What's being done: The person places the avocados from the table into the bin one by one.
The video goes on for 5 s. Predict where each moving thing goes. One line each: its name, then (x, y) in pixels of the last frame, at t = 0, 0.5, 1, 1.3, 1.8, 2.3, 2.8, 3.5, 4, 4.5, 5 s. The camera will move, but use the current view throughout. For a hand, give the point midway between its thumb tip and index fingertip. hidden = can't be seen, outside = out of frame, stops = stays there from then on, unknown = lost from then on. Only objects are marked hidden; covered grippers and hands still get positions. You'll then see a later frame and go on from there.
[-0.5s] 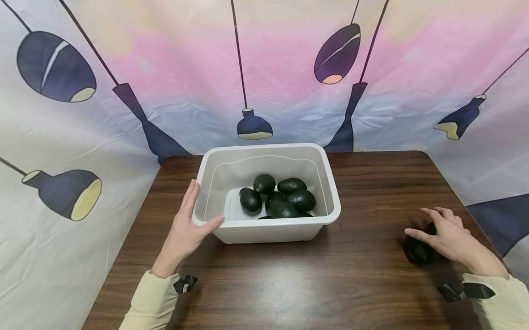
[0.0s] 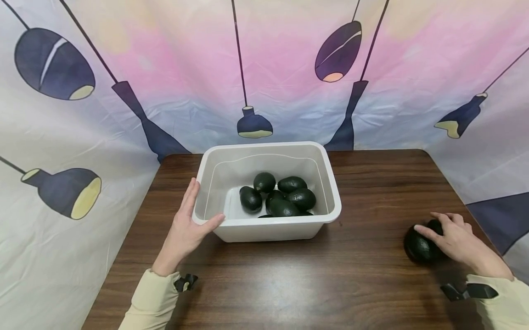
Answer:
dark green avocado: (437, 230) (439, 230) (441, 227) (442, 219) (429, 199) (408, 177) (373, 159) (330, 149) (310, 158) (296, 154) (261, 177)
right hand: (423, 219) (433, 220) (434, 216) (434, 206) (420, 185) (401, 167) (366, 155) (324, 150) (300, 162) (288, 159) (288, 162)

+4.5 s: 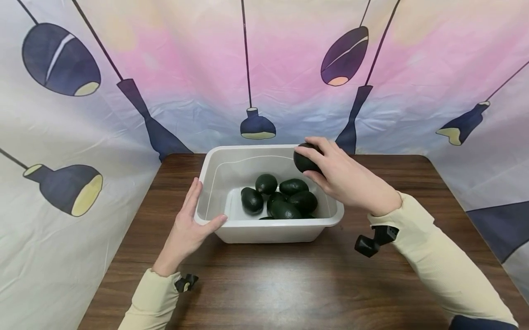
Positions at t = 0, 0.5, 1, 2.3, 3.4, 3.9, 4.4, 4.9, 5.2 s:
dark green avocado: (308, 159) (270, 181) stops
dark green avocado: (421, 250) (421, 250) (421, 250) (421, 250) (421, 248) (419, 247) (425, 238) (416, 212) (409, 197)
right hand: (293, 162) (293, 165) (311, 164) (407, 222) (411, 239) (408, 240) (413, 229) (405, 204) (396, 190)

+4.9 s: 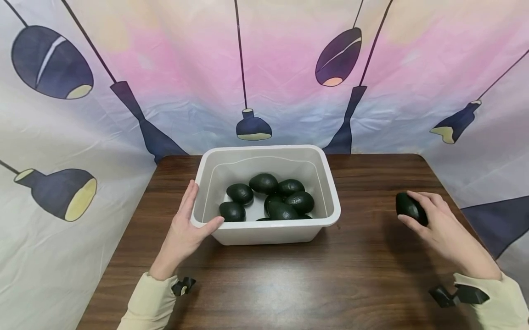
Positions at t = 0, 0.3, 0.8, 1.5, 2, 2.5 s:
dark green avocado: (411, 210) (404, 196) (381, 170) (337, 164) (321, 171) (307, 199)
right hand: (400, 203) (391, 189) (367, 167) (325, 163) (307, 171) (304, 172)

